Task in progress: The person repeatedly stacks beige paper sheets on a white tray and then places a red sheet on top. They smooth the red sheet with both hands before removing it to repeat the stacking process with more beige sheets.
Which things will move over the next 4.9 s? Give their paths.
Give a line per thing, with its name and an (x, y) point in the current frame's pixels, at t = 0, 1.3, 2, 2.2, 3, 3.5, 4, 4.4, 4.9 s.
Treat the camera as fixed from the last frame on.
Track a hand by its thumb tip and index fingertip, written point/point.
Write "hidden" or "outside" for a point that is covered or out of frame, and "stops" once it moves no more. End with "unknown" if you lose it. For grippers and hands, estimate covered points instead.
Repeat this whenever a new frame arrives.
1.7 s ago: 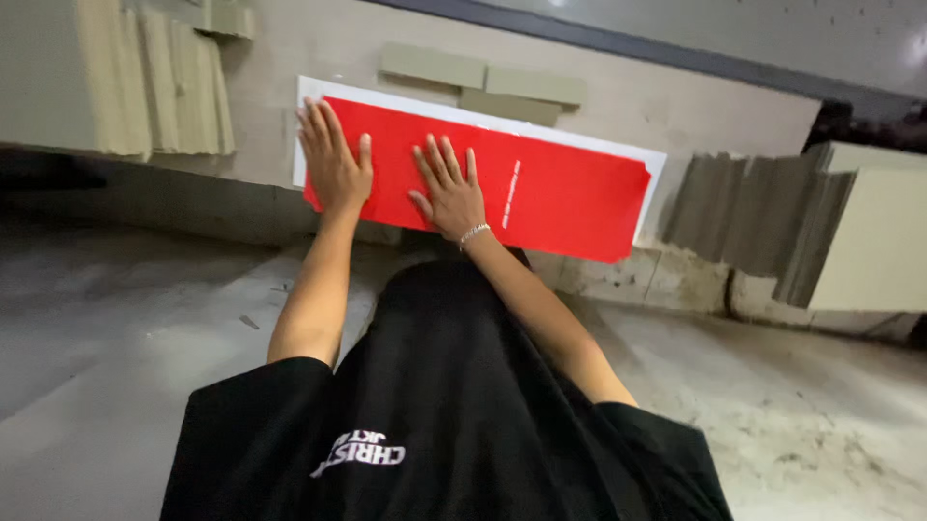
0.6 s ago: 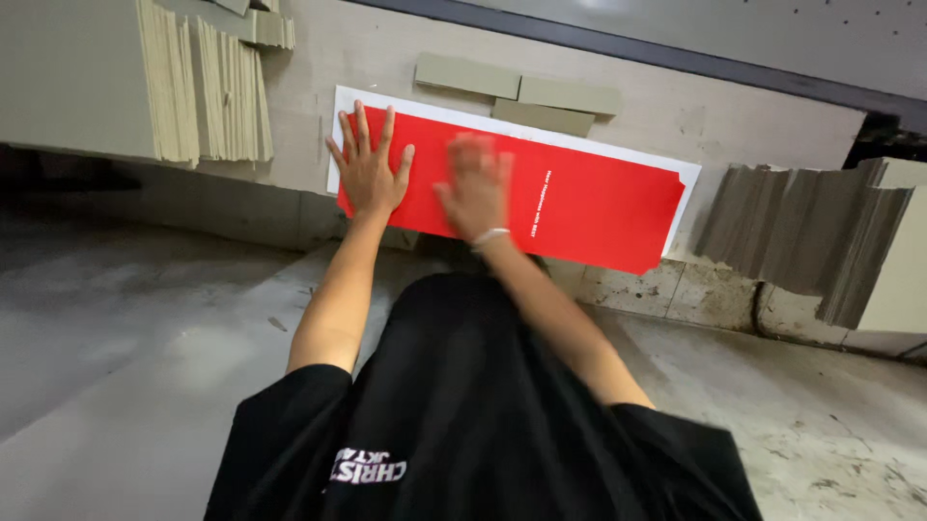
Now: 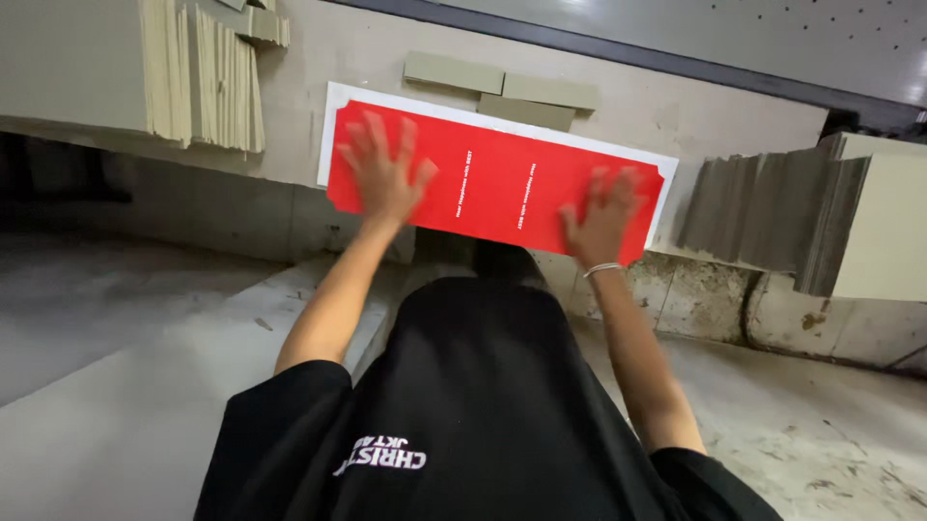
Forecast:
red cover sheet with beige boards: (494, 182) outside stops
large beige board: hidden outside outside outside outside (596, 213) (590, 202) (591, 204) (585, 212)
large beige board: (70, 61) (70, 61) (70, 61) (70, 61) (70, 61) (70, 61) (70, 61) (35, 55) (180, 59)
right hand: (562, 205)/(598, 166) outside (601, 231)/(598, 223) (715, 272)/(706, 264) (919, 276)/(915, 266) (580, 250)/(559, 233) (570, 239)/(551, 224) (555, 245)/(550, 224) (546, 252)/(545, 232)

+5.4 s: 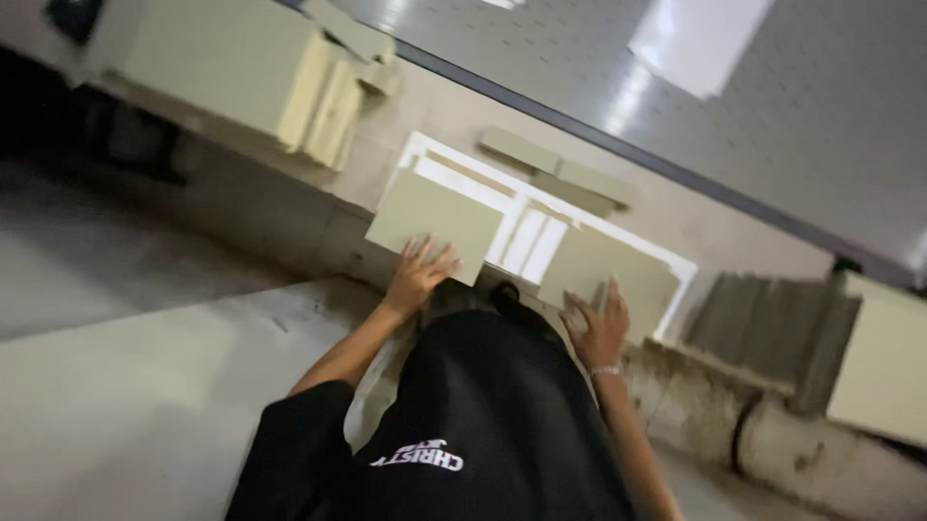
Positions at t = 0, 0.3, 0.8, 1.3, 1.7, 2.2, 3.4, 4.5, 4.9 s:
large beige board: (435, 224) (458, 223) (463, 210) (462, 208) (462, 208) (462, 208) (462, 208) (454, 204) (453, 207)
narrow beige strip: (520, 151) (520, 151) (520, 151) (526, 153) (530, 147) (524, 228) (529, 239) (525, 237) (522, 249)
narrow beige strip: (597, 184) (597, 184) (597, 184) (590, 180) (594, 183) (560, 250) (550, 251) (548, 248) (543, 259)
left hand: (445, 267)/(463, 261) (461, 263)/(482, 260) (476, 266)/(486, 249) (492, 157)/(512, 133) (498, 150)/(512, 130) (511, 262)/(524, 230) (518, 268)/(533, 238) (516, 265)/(535, 223) (512, 261)/(533, 223)
right hand: (563, 312)/(568, 294) (565, 311)/(571, 292) (568, 296)/(578, 284) (607, 207)/(612, 179) (619, 201)/(617, 187) (569, 276)/(572, 248) (535, 272)/(548, 247) (542, 262)/(570, 228) (531, 274)/(555, 233)

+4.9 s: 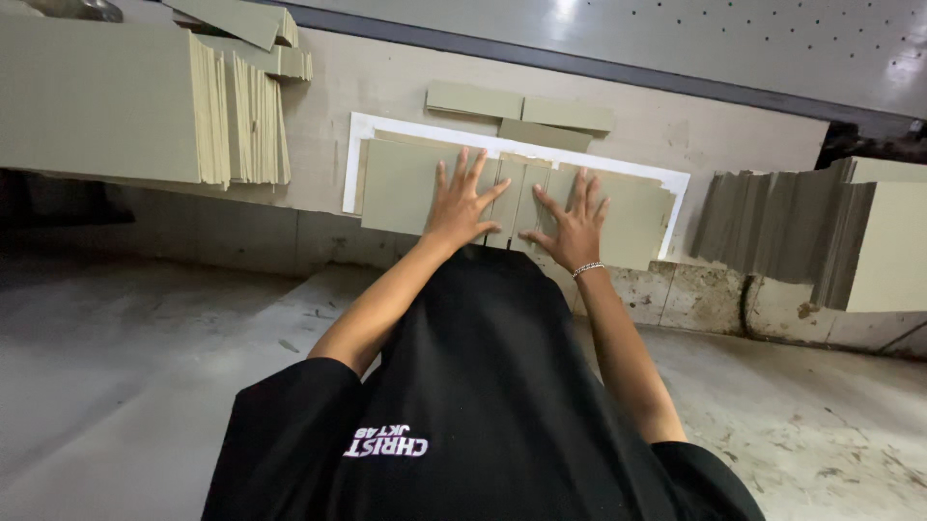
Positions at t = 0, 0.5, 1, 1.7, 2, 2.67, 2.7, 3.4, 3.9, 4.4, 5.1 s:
red sheet with white back: outside outside outside outside outside outside outside outside outside (914, 183) (616, 230)
large beige board: (603, 217) (603, 218) (608, 218) (583, 233) (583, 233) (583, 233) (583, 233) (583, 233) (583, 233) (583, 233) hidden
left hand: (498, 228)/(509, 182) (500, 228)/(508, 181) (427, 204)/(409, 161) (422, 190)/(396, 157) (409, 217)/(390, 195) (393, 222)/(381, 204) (394, 221)/(383, 202) (364, 95)/(354, 71) (465, 83)/(469, 63) (432, 102)/(430, 84) (369, 172)/(377, 148)
right hand: (521, 236)/(535, 186) (518, 239)/(531, 185) (526, 222)/(562, 176) (449, 14)/outside outside outside outside outside outside unknown

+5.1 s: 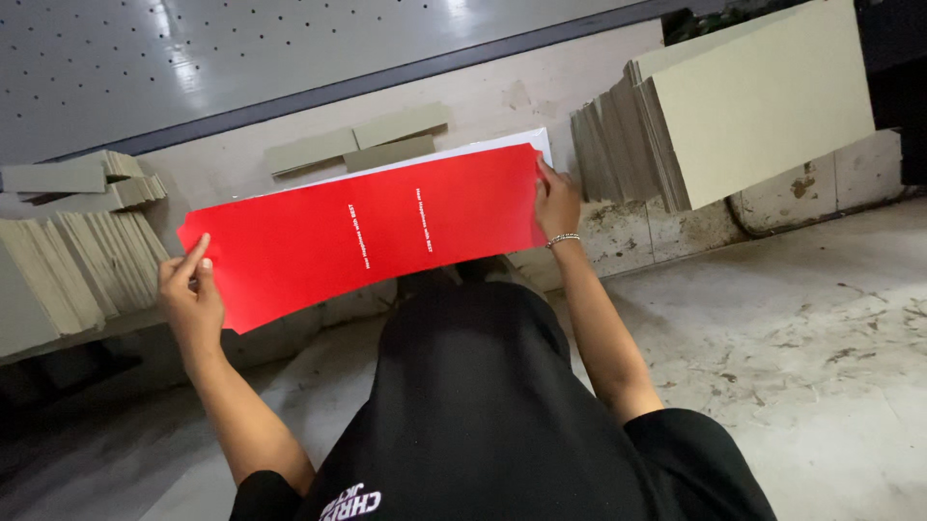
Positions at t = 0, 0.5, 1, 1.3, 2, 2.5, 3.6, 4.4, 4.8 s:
red sheet with white back: (380, 232) (380, 230) (378, 229) (369, 231) (348, 246) (345, 243) (367, 234) (364, 222) (364, 224)
left hand: (203, 260)/(202, 236) (207, 261)/(207, 237) (210, 262)/(212, 237) (231, 249)/(232, 229) (242, 255)/(237, 225) (237, 255)/(233, 225) (341, 227)/(312, 199) (299, 224)/(267, 199) (299, 224)/(266, 198)
right hand: (540, 181)/(539, 156) (543, 181)/(539, 153) (540, 180)/(536, 154) (536, 178)/(529, 155) (535, 176)/(528, 155) (534, 178)/(527, 155) (532, 178)/(534, 158) (466, 173)/(482, 137) (409, 228)/(422, 177)

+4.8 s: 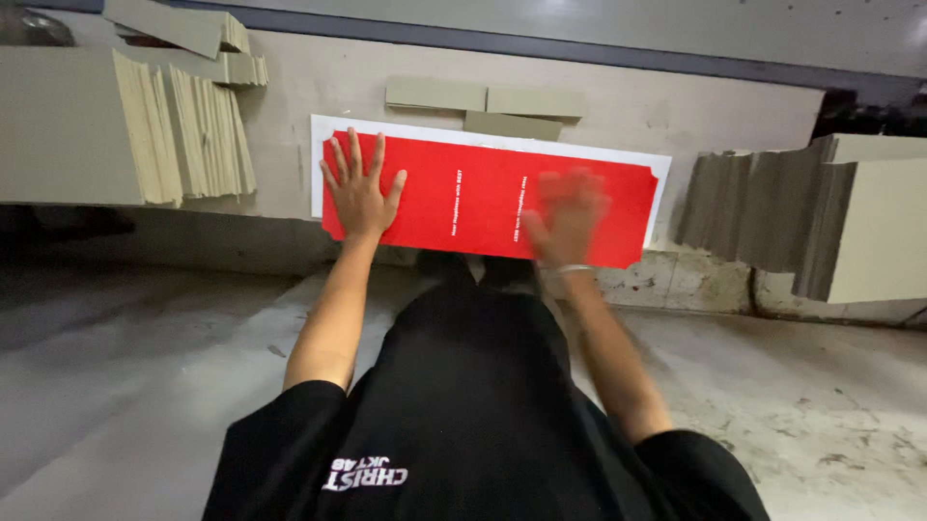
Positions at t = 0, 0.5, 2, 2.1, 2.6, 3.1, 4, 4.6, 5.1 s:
red sheet with white back: (488, 203) (490, 217) (489, 229) (493, 236) (493, 77) hidden hidden hidden hidden
large beige board: (884, 232) (884, 232) (884, 232) (884, 232) (884, 232) (884, 232) (884, 232) (713, 173) (590, 216)
left hand: (406, 172)/(384, 134) (490, 198)/(482, 164) (470, 252)/(491, 242) (466, 245)/(483, 234) outside (405, 81)/(407, 60) (471, 180)/(469, 181) (498, 204)/(496, 202) (458, 213)/(456, 211)
right hand: (512, 216)/(549, 172) (582, 213)/(613, 178) (521, 249)/(497, 232) (529, 245)/(516, 231) (688, 36)/outside (609, 63)/(615, 80) outside (732, 253)/(709, 234) (560, 259)/(554, 242)

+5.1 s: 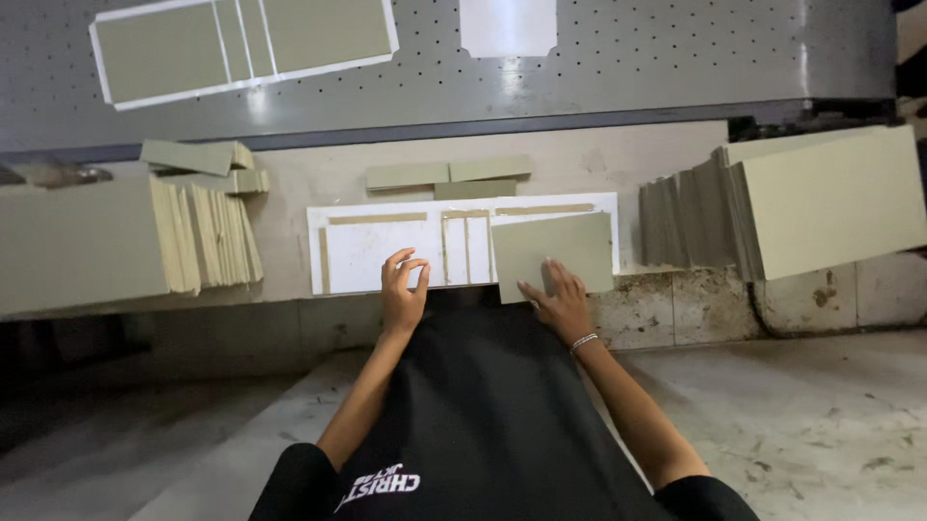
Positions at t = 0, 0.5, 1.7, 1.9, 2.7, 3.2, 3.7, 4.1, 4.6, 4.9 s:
large beige board: (75, 243) (75, 243) (207, 245) (316, 266) (377, 263) stops
narrow beige strip: (407, 175) (407, 175) (407, 175) (407, 175) (407, 175) (407, 175) (418, 175) (395, 164) (453, 254) (456, 252)
narrow beige strip: (490, 168) (490, 168) (490, 168) (490, 168) (490, 168) (490, 168) (484, 169) (491, 161) (484, 249) (481, 252)
left hand: (427, 266)/(425, 264) (292, 255)/(282, 242) (231, 287)/(243, 274) (344, 288)/(367, 276) (410, 296)/(421, 280) (394, 205)/(390, 169) (390, 191)/(391, 168) (382, 196)/(372, 172) (460, 294)/(452, 263) (469, 289)/(457, 260)
right hand: (530, 296)/(519, 280) (520, 297)/(516, 276) (513, 281)/(513, 273) (511, 282)/(512, 274) (536, 256)/(535, 254) (521, 170)/(510, 146) (522, 183)/(504, 159) (521, 183)/(513, 156) (488, 290)/(493, 253) (479, 284)/(487, 258)

